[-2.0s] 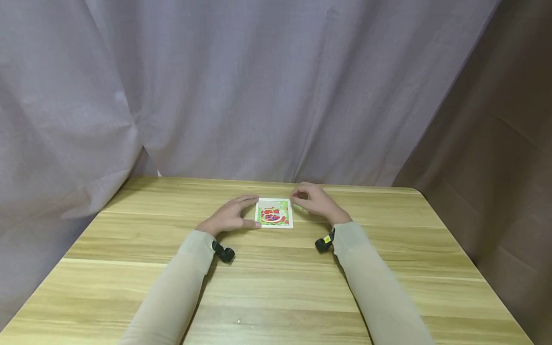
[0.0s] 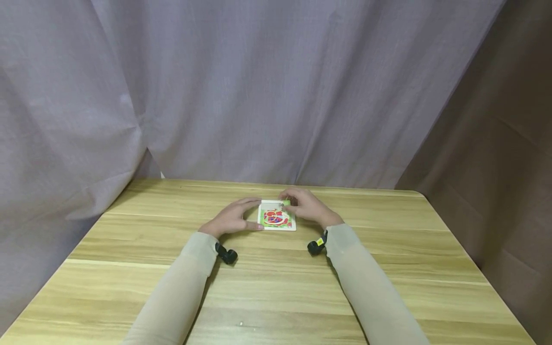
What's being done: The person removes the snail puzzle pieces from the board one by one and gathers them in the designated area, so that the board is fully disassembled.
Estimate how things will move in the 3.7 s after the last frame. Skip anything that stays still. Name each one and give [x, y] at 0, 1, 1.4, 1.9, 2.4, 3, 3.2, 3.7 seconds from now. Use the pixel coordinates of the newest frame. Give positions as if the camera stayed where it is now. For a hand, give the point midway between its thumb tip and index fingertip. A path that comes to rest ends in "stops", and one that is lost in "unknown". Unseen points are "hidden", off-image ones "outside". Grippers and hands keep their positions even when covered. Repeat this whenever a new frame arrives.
green and white corner puzzle piece: [285, 203] [286, 201] [287, 200] [295, 199] [323, 200] [334, 208] stops
right hand: [290, 203] [291, 203] [294, 200] [304, 198] [331, 198] [342, 206] stops

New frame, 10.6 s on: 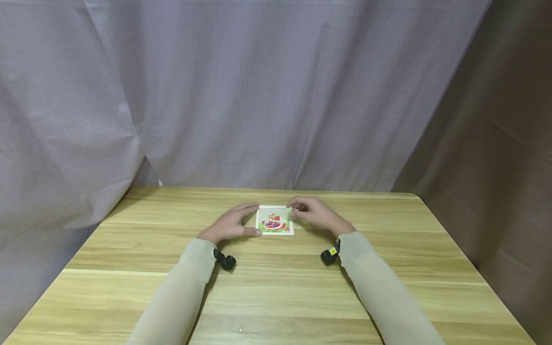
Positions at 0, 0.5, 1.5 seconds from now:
green and red edge puzzle piece: [291, 214] [303, 219] [302, 221]
right hand: [297, 211] [309, 217] [309, 222]

